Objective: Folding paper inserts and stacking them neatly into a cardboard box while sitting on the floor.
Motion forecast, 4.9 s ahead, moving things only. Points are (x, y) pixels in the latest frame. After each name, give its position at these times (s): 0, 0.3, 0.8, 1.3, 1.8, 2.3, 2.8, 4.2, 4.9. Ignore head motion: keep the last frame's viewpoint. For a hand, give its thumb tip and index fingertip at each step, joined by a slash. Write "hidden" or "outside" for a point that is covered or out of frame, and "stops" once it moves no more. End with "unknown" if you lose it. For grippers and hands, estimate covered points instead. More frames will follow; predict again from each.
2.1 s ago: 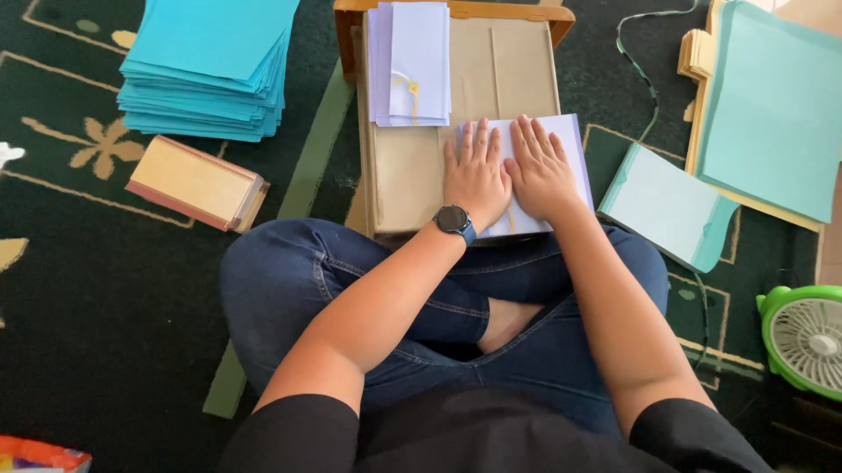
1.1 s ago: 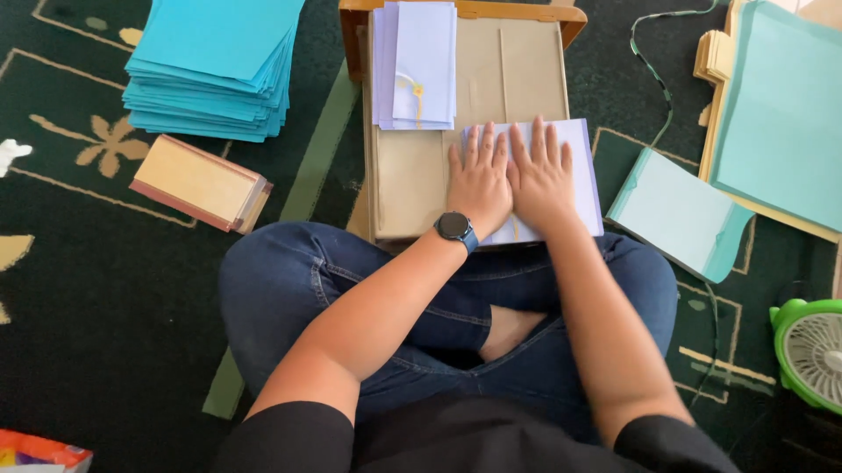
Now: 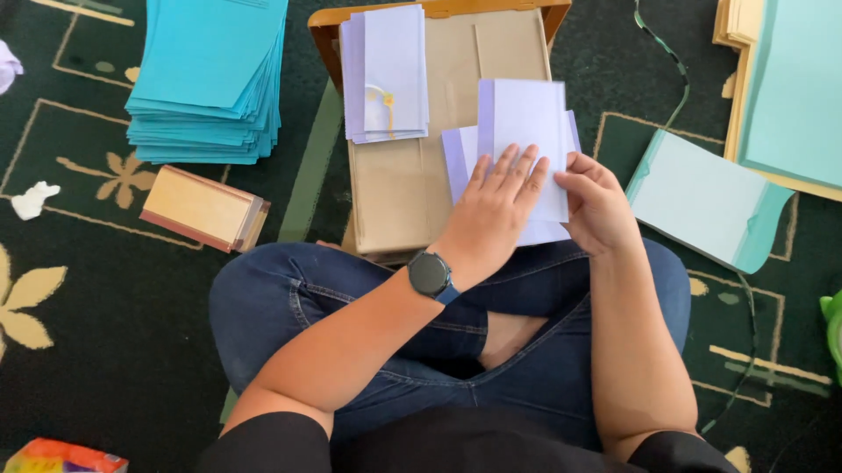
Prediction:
lavender paper insert: (522, 148) (472, 82) (398, 73) stops
lavender paper insert: (513, 191) (513, 191) (513, 191) (521, 174) (514, 174) (490, 185) stops
left hand: (529, 202)/(548, 158) (418, 114)/(459, 69) (440, 129)/(412, 93) (535, 204)/(535, 169) (495, 153)/(507, 133) (503, 179)/(501, 139) (496, 177)/(485, 136) (510, 179)/(485, 137) (524, 184)/(483, 138)
right hand: (565, 176)/(564, 167) (587, 160)/(569, 155) (581, 164)/(570, 157) (564, 183)/(594, 165) (565, 181)/(537, 176) (538, 204)/(513, 176) (515, 185)/(512, 145) (507, 185)/(510, 142) (491, 164)/(494, 121)

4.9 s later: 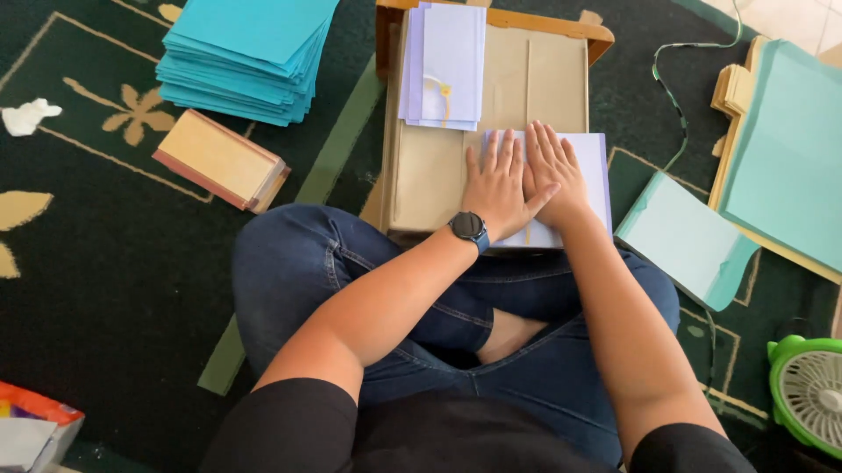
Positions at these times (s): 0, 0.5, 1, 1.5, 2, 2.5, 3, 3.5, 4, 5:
lavender paper insert: (522, 188) (517, 190) (523, 194) (522, 187) (527, 190) (533, 193) outside (447, 80) stops
left hand: (554, 191)/(517, 143) (549, 187)/(517, 140) (554, 205)/(560, 186) (566, 255)/(574, 238) (564, 255)/(569, 243) (550, 221)/(591, 186) (450, 60)/(477, 27) (505, 128)/(509, 112) (569, 215)/(568, 176) (581, 175)/(569, 181)
right hand: (521, 169)/(528, 129) (518, 172)/(525, 133) (580, 194)/(612, 158) (598, 182)/(593, 180) (606, 180)/(605, 179) (612, 177)/(610, 182) (621, 178)/(610, 180) (603, 188)/(611, 190) (609, 190)/(610, 192) (589, 196)/(581, 168)

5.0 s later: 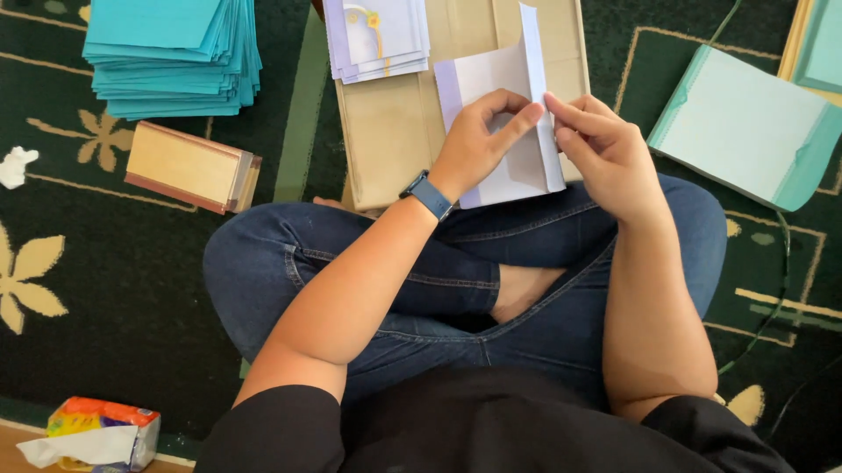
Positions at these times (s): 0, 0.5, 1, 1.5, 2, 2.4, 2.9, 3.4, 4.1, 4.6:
lavender paper insert: (510, 121) (510, 126) (506, 120) (487, 134) (488, 140) (493, 137) (497, 140) (497, 137) (494, 134) (487, 137)
left hand: (537, 115)/(534, 119) (534, 115)/(533, 118) (506, 131)/(502, 70) (510, 126)/(501, 78) (505, 124)/(489, 82) (505, 123)/(482, 80) (496, 124)/(486, 81) (490, 121)/(481, 79) (492, 119)/(481, 72) (512, 135)/(541, 100)
right hand: (556, 136)/(541, 102) (561, 136)/(549, 104) (567, 141)/(554, 107) (533, 154)/(513, 131) (505, 138)/(499, 97) (500, 122)/(502, 71) (502, 121)/(508, 70) (535, 116)/(574, 77) (525, 120)/(554, 77) (533, 180)/(563, 101)

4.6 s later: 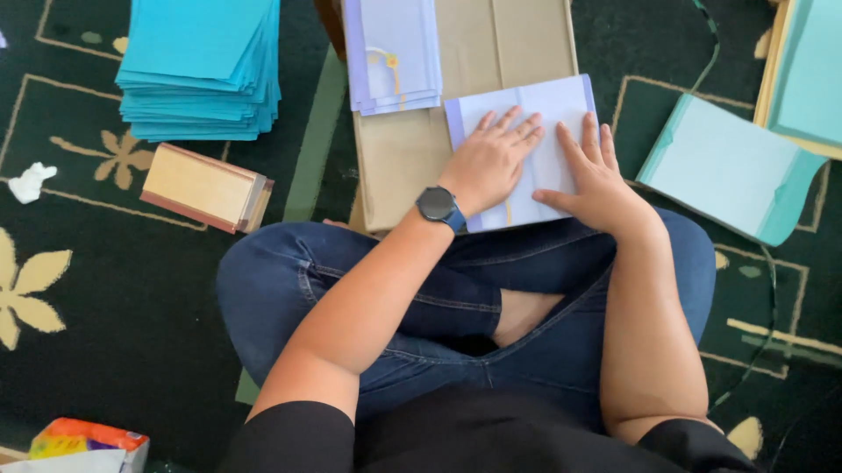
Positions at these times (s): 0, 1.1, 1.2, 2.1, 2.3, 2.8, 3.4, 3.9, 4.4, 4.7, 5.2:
lavender paper insert: (495, 159) (503, 155) (501, 155) (507, 170) (506, 169) (449, 130) (388, 32) (377, 36) stops
lavender paper insert: hidden hidden hidden (545, 144) (545, 144) (545, 144) (545, 144) (545, 144) (494, 135) stops
left hand: (518, 158)/(545, 127) (518, 163)/(495, 86) (517, 163)/(497, 84) (498, 114)/(529, 67) (489, 122)/(517, 80) (444, 60)/(404, 13) (404, 63)/(369, 39) (459, 96)/(455, 63) (525, 175)/(518, 121) (513, 159)/(499, 114) (504, 154)/(500, 119)
right hand: (538, 199)/(564, 129) (532, 194)/(547, 157) (522, 203)/(546, 157) (519, 200)/(544, 114) (519, 200)/(547, 109) (510, 152)/(510, 144) (408, 67)/(424, 36) (578, 138)/(587, 124) (546, 160)/(564, 139) (546, 163)/(567, 133) (555, 138)/(571, 120)

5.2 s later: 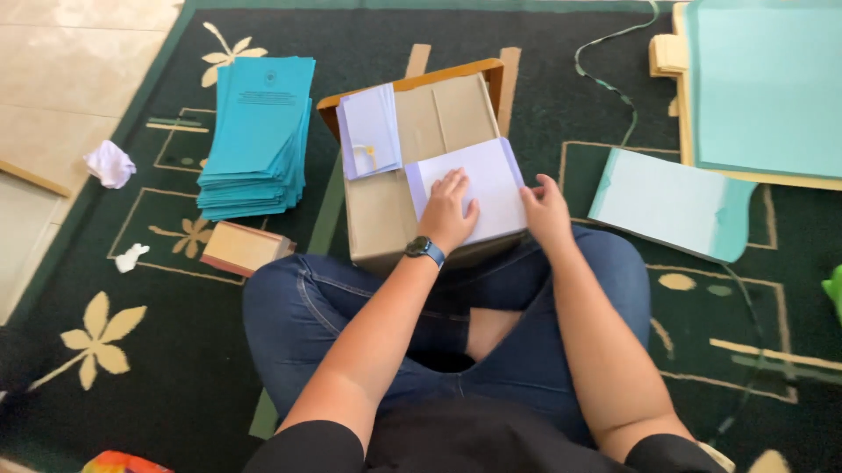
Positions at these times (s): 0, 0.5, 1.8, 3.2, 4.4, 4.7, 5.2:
lavender paper insert: (467, 193) (470, 185) (447, 202) (463, 202) (458, 198) (416, 112) (388, 122)
left hand: (475, 202)/(469, 177) (477, 195)/(471, 178) (456, 200)/(457, 171) (452, 205)/(445, 176) (476, 232)/(490, 198) (403, 144)/(414, 103) (426, 158)/(412, 132)
right hand: (522, 191)/(536, 178) (520, 177)/(510, 171) (474, 222)/(464, 214) (463, 173)/(472, 139) (532, 188)/(537, 186) (537, 189)/(538, 187) (536, 190)/(534, 195)

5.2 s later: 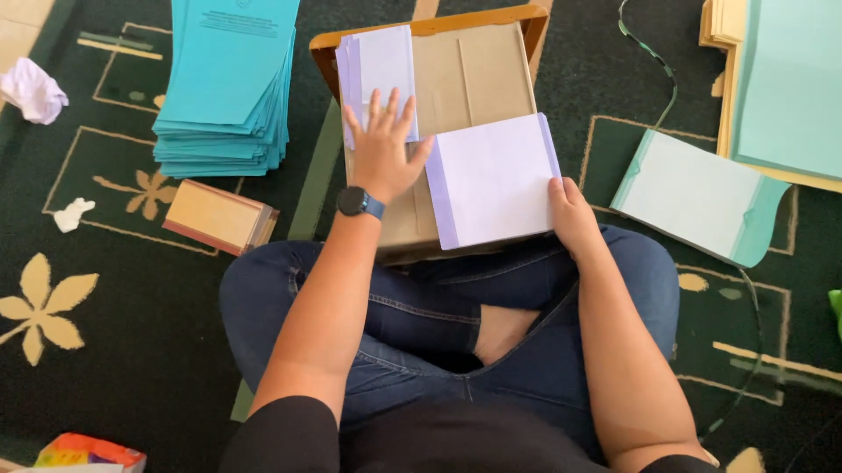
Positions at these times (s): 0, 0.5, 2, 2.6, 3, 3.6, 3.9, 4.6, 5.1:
lavender paper insert: (493, 181) (489, 178) (479, 177) (457, 187) (462, 191) stops
left hand: (431, 137)/(414, 101) (514, 201)/(502, 163) (480, 182)/(470, 137) (471, 174)/(472, 128) (471, 180)/(467, 148) (466, 179)/(455, 146) stops
right hand: (553, 180)/(547, 182) (557, 189)/(559, 181) (575, 181)/(566, 165) (504, 221)/(485, 199) (504, 203)/(478, 169) (492, 178)/(476, 143) (485, 187)/(478, 151) (482, 199)/(483, 161) (478, 198)/(481, 162)

